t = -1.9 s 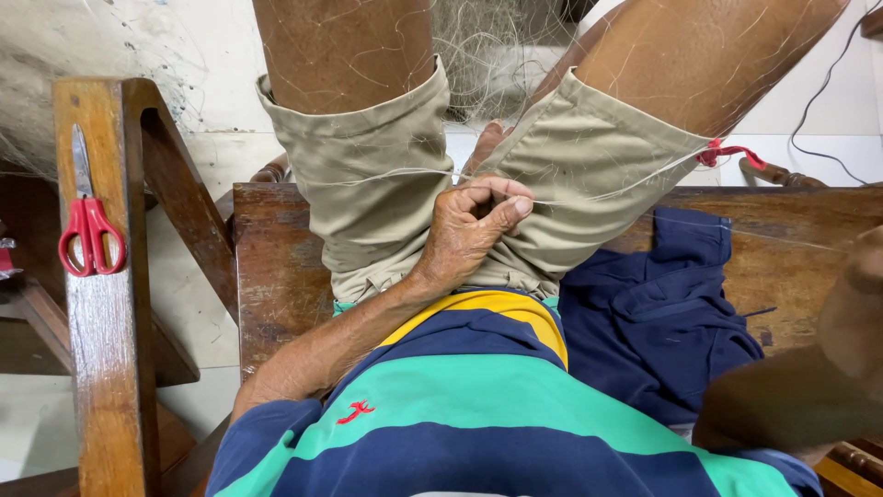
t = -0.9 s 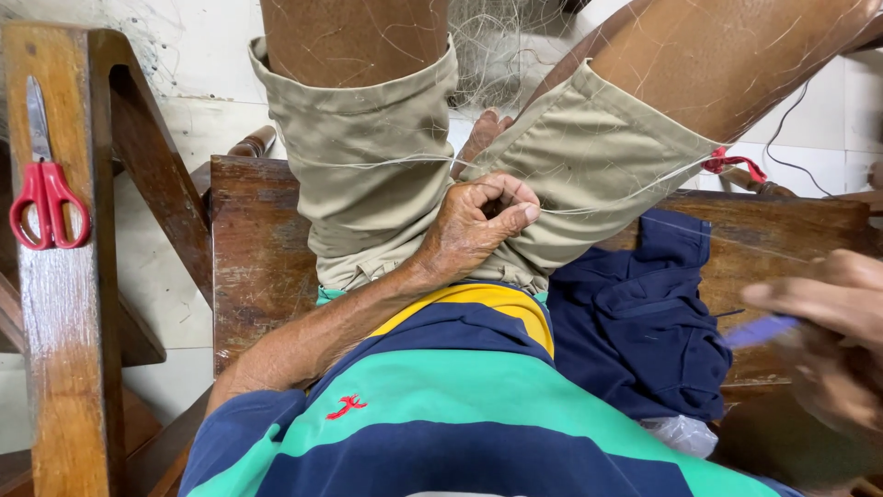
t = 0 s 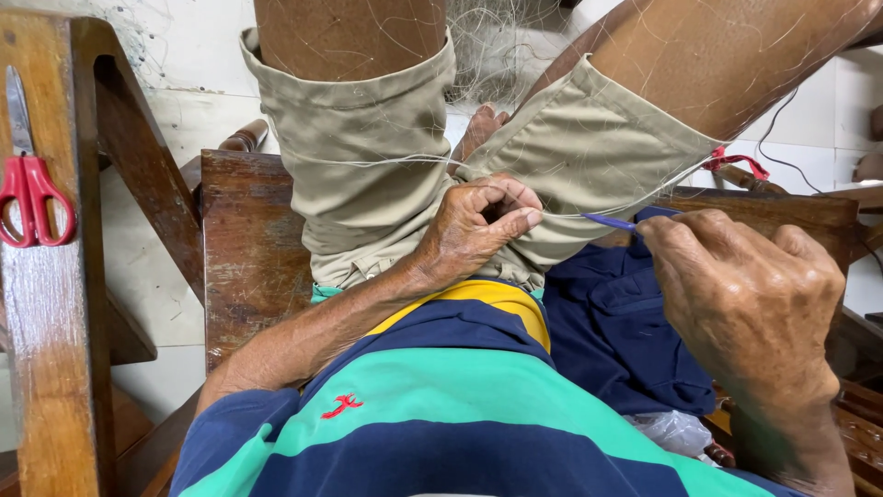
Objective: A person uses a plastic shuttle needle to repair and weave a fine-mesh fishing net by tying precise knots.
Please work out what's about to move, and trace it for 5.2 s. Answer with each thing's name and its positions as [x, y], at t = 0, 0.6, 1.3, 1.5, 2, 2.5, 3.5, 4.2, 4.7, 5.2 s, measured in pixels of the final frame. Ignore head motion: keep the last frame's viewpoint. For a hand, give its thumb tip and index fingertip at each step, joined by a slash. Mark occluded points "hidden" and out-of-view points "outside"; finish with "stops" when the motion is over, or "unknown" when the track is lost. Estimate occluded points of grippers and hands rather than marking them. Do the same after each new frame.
purple plastic shuttle needle: [621, 224] [608, 217] [577, 222] [561, 226] [513, 241] [488, 330] [400, 400] [331, 469] [402, 383] [362, 333]
fine-mesh fishing net with white edge cord: [502, 91] [501, 94] [494, 89] [496, 88] [496, 81] [497, 79] [488, 79] [495, 79] stops
left hand: [539, 214]/[537, 216] [538, 216]/[537, 215] [535, 212]/[535, 211] [534, 211]/[535, 212] [538, 206]/[539, 197] [538, 200]/[539, 200] [535, 215]/[529, 217] [540, 209]/[527, 205] [535, 209]/[536, 202] [535, 220]/[540, 203]
right hand: [657, 212]/[654, 230] [626, 202]/[655, 244] [597, 227]/[602, 222] [586, 228]/[591, 221] [531, 247]/[525, 228] [505, 316]/[493, 295] [403, 383]/[387, 373] [337, 427]/[311, 422] [392, 367]/[383, 366] [378, 349]/[346, 328]

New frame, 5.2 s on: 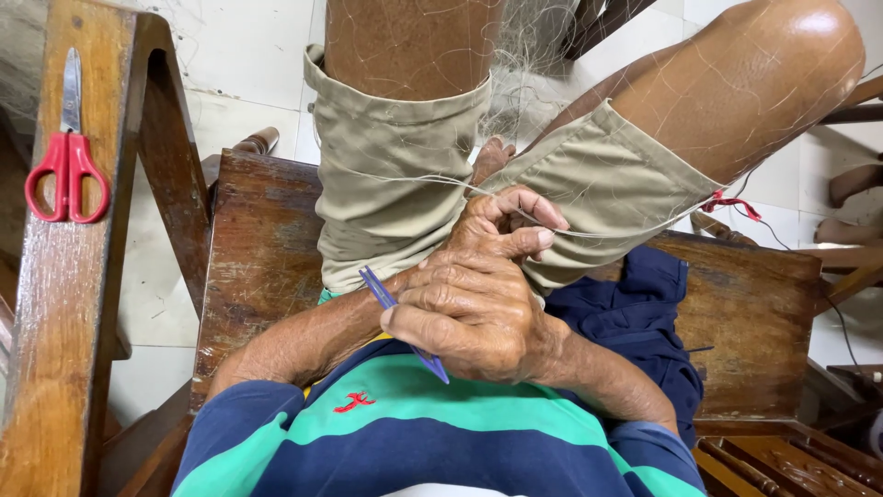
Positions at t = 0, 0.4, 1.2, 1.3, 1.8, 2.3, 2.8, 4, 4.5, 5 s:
purple plastic shuttle needle: [403, 323] [398, 318] [501, 268] [554, 205] [588, 213] [552, 213] [580, 208] [587, 154] [589, 162] [568, 184]
left hand: [550, 239]/[556, 225] [550, 235]/[552, 223] [554, 232]/[547, 236] [557, 234]/[542, 242] stops
right hand: [420, 337]/[385, 318] [418, 334]/[379, 306] [489, 265]/[479, 272] [544, 211]/[534, 214] [581, 215]/[578, 213] [595, 275]/[577, 232] [587, 214]/[589, 203] [573, 191]/[581, 182] [574, 197]/[582, 190] [566, 216]/[575, 167]

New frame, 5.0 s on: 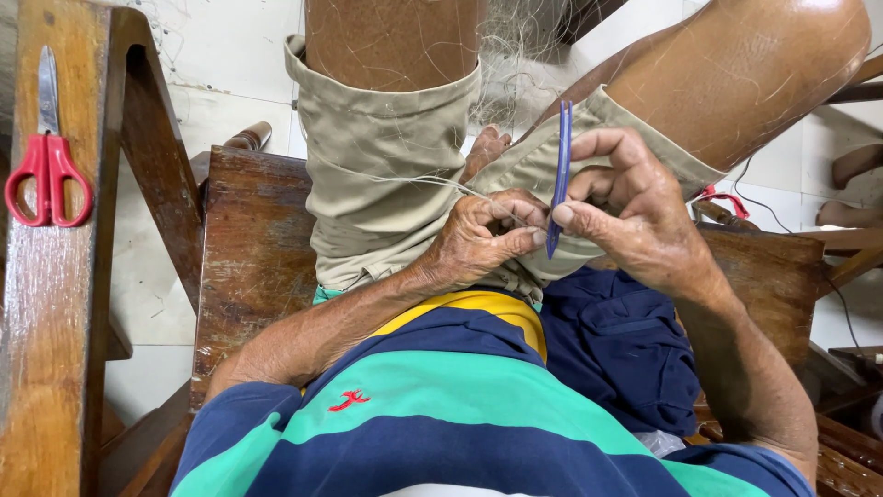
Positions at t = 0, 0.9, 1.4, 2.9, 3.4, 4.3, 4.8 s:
purple plastic shuttle needle: [560, 177] [554, 206] [586, 255] [628, 316] [630, 334] [692, 354] [707, 360]
left hand: [546, 236]/[541, 238] [543, 229]/[540, 221] [544, 229]/[543, 225] [546, 244]/[545, 239] [540, 240]/[548, 244] [541, 237]/[543, 250] [540, 236]/[533, 255]
right hand: [558, 210]/[567, 159] [521, 258]/[531, 212] [589, 309]/[581, 223] [587, 276]/[587, 279] [580, 298]/[587, 310] [608, 325]/[616, 336] [628, 324]/[638, 338]

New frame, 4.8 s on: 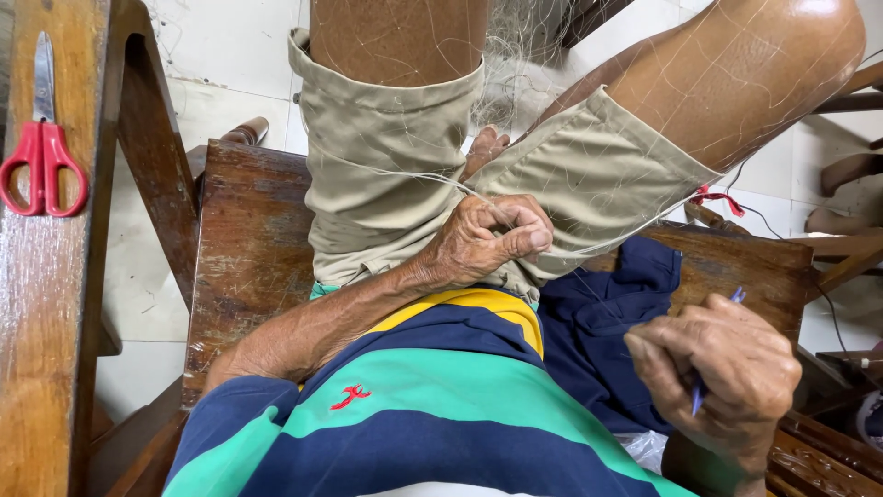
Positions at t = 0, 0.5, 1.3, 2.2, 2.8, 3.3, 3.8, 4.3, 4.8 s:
purple plastic shuttle needle: [709, 359] [708, 326] [699, 261] [724, 365] [598, 389] [530, 436] [574, 431] [583, 394] [559, 255]
left hand: [544, 234]/[536, 254] [540, 236]/[541, 248] [545, 238]/[549, 225] [540, 220]/[543, 181] [571, 386]/[589, 365] [523, 416]/[533, 408] [561, 428]/[570, 418] [570, 401]/[586, 390] [549, 271]/[567, 246]
right hand: [632, 323]/[640, 337] [651, 274]/[656, 300] [641, 230]/[671, 204] [781, 387]/[742, 329] [607, 405]/[588, 324] [623, 295]/[564, 253] [589, 241]/[572, 245] [588, 236]/[582, 234] [577, 253]/[575, 255]

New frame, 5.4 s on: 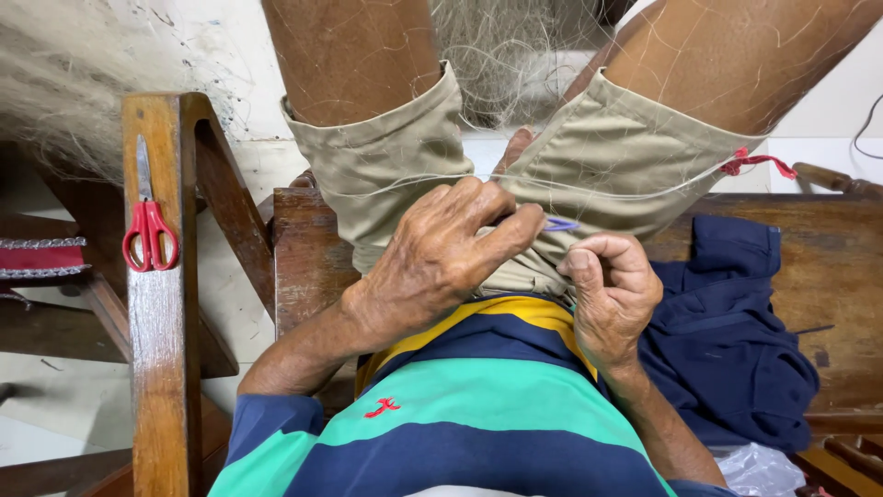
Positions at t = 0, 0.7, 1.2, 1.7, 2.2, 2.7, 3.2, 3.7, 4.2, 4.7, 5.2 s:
purple plastic shuttle needle: [552, 224] [532, 185] [518, 156] [498, 153] [527, 153] [585, 228] [584, 241] [614, 252] [595, 247] [688, 300] [630, 276]
fine-mesh fishing net with white edge cord: [513, 97] [513, 97] [552, 84] [534, 93] [533, 94] [534, 92] [536, 92] [529, 89] stops
left hand: [517, 214]/[535, 216] [639, 262]/[628, 277] [585, 174]/[575, 194] [566, 175]/[562, 187] [582, 192]/[565, 211] [580, 195]/[559, 209] [576, 213]/[564, 220] [585, 221]/[586, 229] [509, 211]/[520, 155] [484, 159]/[529, 147] [531, 176]/[546, 148]
right hand: [580, 247]/[577, 257] [655, 326]/[653, 330] [614, 247]/[611, 253] [602, 245]/[600, 254] [601, 240]/[597, 248] [603, 240]/[601, 244] [597, 244]/[591, 247] [601, 256]/[583, 236] [631, 277]/[603, 249] [749, 357]/[729, 290] [676, 273]/[651, 278]

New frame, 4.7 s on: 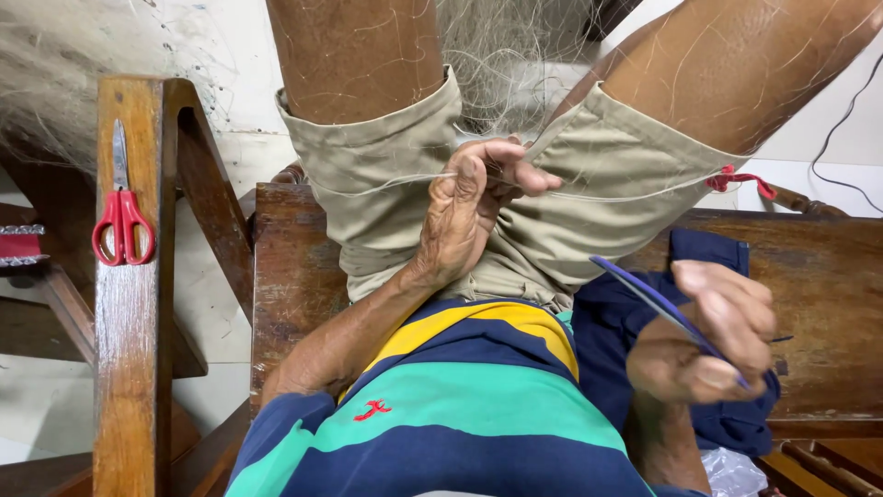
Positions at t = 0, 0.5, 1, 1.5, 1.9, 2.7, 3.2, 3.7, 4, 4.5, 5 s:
purple plastic shuttle needle: [669, 315] [612, 288] [574, 270] [542, 287] [546, 286] [536, 303] [528, 318] [542, 322] [613, 263] [667, 243] [669, 237]
fine-mesh fishing net with white edge cord: [517, 99] [515, 99] [513, 102] [514, 101] [513, 100] [508, 99] [509, 99] [523, 91] [525, 85] [518, 79] [517, 77]
left hand: [474, 166]/[519, 156] [520, 185]/[534, 158] [533, 187]/[530, 164] [527, 175]/[537, 171] [532, 196]/[542, 176] [531, 174]/[533, 182] [522, 174]/[525, 185] [499, 161]/[502, 176] [499, 171]/[499, 185] [495, 193]/[501, 149] [387, 110]/[411, 63]
right hand: [726, 372]/[709, 306] [658, 287]/[634, 291] [537, 270]/[535, 249] [512, 282]/[507, 284] [519, 280]/[513, 284] [509, 295]/[506, 309] [504, 309]/[509, 319] [517, 308]/[523, 318] [576, 259]/[569, 227] [678, 205]/[657, 197] [685, 223]/[693, 197]

